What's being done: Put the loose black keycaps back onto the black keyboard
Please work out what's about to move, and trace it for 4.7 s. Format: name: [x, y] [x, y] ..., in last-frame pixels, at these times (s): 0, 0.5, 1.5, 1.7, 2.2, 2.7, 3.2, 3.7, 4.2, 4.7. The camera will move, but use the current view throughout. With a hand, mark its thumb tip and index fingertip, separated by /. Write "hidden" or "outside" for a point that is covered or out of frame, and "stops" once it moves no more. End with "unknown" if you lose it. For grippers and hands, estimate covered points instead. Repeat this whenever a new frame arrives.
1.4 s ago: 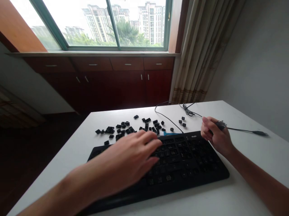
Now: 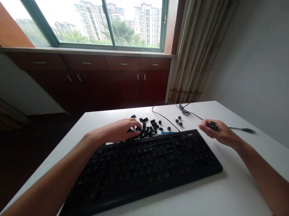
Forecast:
dark screwdriver-like hand tool: [212, 126] [211, 129] [216, 127] [217, 127] [216, 127] [217, 127] [216, 128] [186, 137] [182, 123] [190, 137]
black keycap: hidden hidden hidden hidden hidden hidden [142, 132] [154, 122] [166, 124] [174, 132]
left hand: [140, 133]/[142, 129] [140, 133]/[142, 129] [142, 133]/[144, 129] [142, 134]/[144, 130] [142, 134]/[144, 131] [142, 136]/[142, 133] [143, 135]/[142, 132] [157, 125]/[153, 122] [165, 123]/[165, 123] [164, 131]/[166, 125]
right hand: [201, 128]/[206, 134] [199, 123]/[207, 139] [206, 115]/[215, 130] [210, 113]/[218, 127] [207, 115]/[216, 129] [208, 115]/[216, 129] [207, 115]/[215, 130] [176, 139]/[173, 129] [166, 131]/[166, 123] [176, 138]/[175, 131]

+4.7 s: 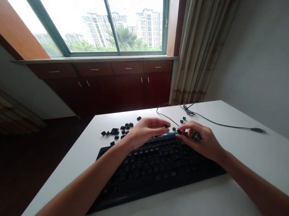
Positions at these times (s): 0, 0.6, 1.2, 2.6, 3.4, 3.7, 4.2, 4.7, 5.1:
dark screwdriver-like hand tool: [195, 136] [193, 140] [193, 142] [206, 127] [192, 149] [192, 148] [194, 143] [193, 135] [193, 138]
black keycap: [179, 131] [177, 135] [177, 133] [190, 119] hidden hidden hidden hidden hidden
black keycap: [166, 127] [168, 130] [168, 129] [169, 133] [171, 137] [173, 138] [177, 134] hidden hidden
left hand: [170, 131]/[171, 126] [171, 136]/[171, 129] [170, 126]/[174, 132] [172, 138]/[174, 134] [174, 142]/[175, 140] [175, 142]/[179, 138] [177, 137]/[182, 133] [172, 144]/[174, 138] [168, 149]/[171, 145]
right hand: [181, 137]/[180, 131] [178, 140]/[179, 134] [179, 140]/[175, 131] [190, 125]/[188, 119] [179, 148]/[173, 139] [180, 145]/[174, 139] [184, 139]/[178, 134] [185, 136]/[181, 133] [185, 140]/[182, 140]

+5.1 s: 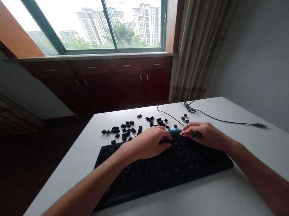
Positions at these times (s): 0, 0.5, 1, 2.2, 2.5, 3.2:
dark screwdriver-like hand tool: [196, 134] [195, 135] [205, 123] [193, 121] [189, 128] [189, 132]
left hand: [171, 146]/[174, 142] [169, 145]/[172, 143] [169, 144]/[171, 141] [172, 136]/[171, 137] [170, 121]/[169, 128] [173, 126]/[173, 131]
right hand: [187, 136]/[184, 137] [188, 137]/[186, 138] [193, 114]/[202, 129] [184, 118]/[185, 124] [174, 132]/[172, 122] [173, 133]/[172, 126]

